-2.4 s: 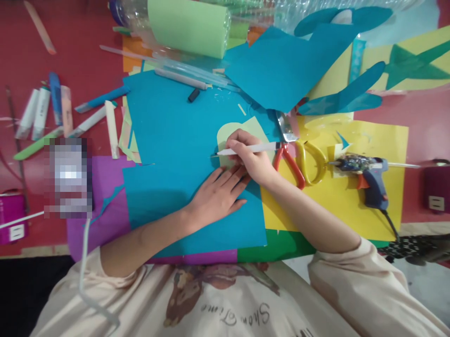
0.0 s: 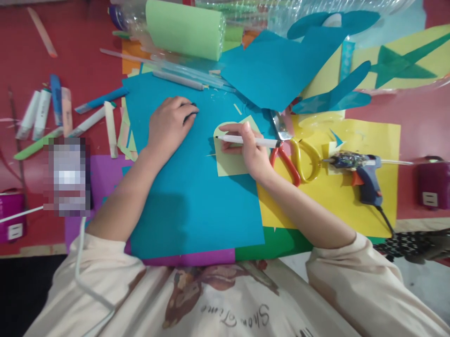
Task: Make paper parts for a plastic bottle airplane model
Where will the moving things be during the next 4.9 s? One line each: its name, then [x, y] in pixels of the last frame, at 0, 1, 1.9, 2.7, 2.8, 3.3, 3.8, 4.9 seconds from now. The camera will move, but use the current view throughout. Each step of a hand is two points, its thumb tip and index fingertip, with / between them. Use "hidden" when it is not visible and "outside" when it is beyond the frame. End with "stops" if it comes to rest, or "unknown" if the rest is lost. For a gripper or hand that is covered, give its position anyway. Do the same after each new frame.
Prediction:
white marker pen: [247, 141] [253, 145] [256, 155] [180, 101] stops
black marker cap: [193, 106] [212, 153] [217, 164] [157, 112] stops
rectangular blue paper sheet: [195, 208] [195, 208] [195, 208] [195, 208] [195, 208] [194, 209] [194, 179] [253, 190]
light green arch-shaped paper template: [231, 150] [231, 150] [231, 150] [229, 150] [229, 151] [230, 155] [196, 121] [177, 142]
left hand: [194, 114]/[200, 112] [217, 158]/[219, 150] [222, 171]/[222, 168] [216, 169]/[209, 158] [217, 171]/[208, 158] [210, 162]/[204, 166] [187, 137]/[180, 143] [219, 180]/[202, 185]
right hand: [243, 121]/[219, 135] [233, 130]/[232, 147] [227, 150]/[234, 161] [227, 156]/[231, 127] [225, 167]/[226, 132] [241, 132]/[239, 111] [238, 131]/[237, 126] [279, 118]/[268, 105]

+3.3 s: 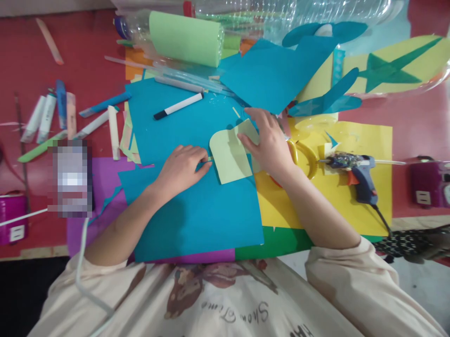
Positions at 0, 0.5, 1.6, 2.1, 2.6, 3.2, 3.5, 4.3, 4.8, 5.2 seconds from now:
rectangular blue paper sheet: [195, 210] [195, 180] [252, 190] [247, 193] [239, 194] [248, 205] [245, 203] [246, 198] stops
light green arch-shaped paper template: [230, 156] [197, 123] [181, 143] stops
left hand: [211, 163]/[204, 167] [188, 139]/[181, 145] [219, 180]/[202, 186] unknown
right hand: [240, 134]/[238, 114] [238, 133]/[237, 128] [276, 120]/[266, 107] [217, 188]/[204, 136] [232, 178]/[223, 156] [247, 194]/[230, 186] [238, 181]/[226, 166] [210, 163]/[213, 164] [209, 156]/[213, 160] [209, 155]/[214, 159]

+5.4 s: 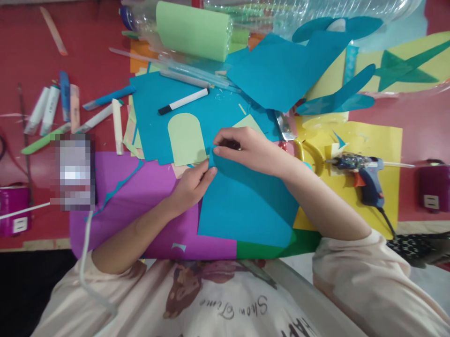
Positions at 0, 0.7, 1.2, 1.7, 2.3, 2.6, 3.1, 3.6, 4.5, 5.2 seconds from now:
rectangular blue paper sheet: [249, 196] [249, 197] [248, 198] [245, 198] [252, 209] [244, 203] [242, 206] [239, 200] [229, 196] [224, 190]
left hand: [217, 169]/[207, 180] [218, 169]/[209, 179] [219, 169]/[207, 181] [216, 167]/[206, 179] [206, 163]/[200, 173] [198, 153]/[192, 164] [210, 161]/[207, 168] [199, 156]/[198, 164] [189, 150]/[187, 156] [183, 146]/[181, 153]
right hand: [213, 151]/[218, 155] [214, 149]/[217, 154] [218, 149]/[222, 156] [218, 148]/[224, 155] [215, 167]/[219, 174] [232, 161]/[235, 168] [228, 164]/[232, 171] [239, 156]/[242, 165] [240, 153]/[240, 162] [259, 148]/[259, 157]

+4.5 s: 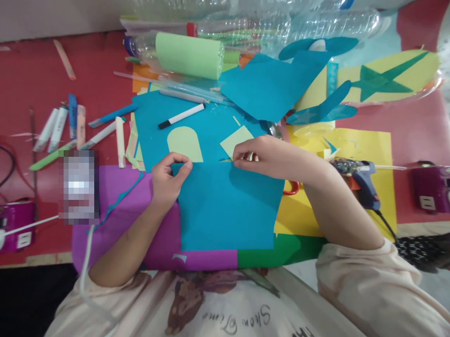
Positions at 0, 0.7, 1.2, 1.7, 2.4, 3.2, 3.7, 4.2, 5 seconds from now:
rectangular blue paper sheet: [228, 204] [222, 199] [220, 196] [214, 187] [218, 178] [219, 176] [261, 125] [353, 12] [233, 143]
left hand: [188, 162]/[186, 167] [182, 158]/[180, 164] [178, 154]/[176, 160] [173, 149]/[170, 154] [171, 145]/[166, 151] [167, 143]/[165, 149] [171, 148]/[166, 137] [181, 152]/[177, 142] [174, 154]/[199, 165]
right hand: [236, 162]/[237, 171] [254, 157]/[254, 166] [266, 152]/[264, 161] [277, 141]/[276, 151] [246, 138]/[243, 125] [256, 125]/[252, 107] unknown

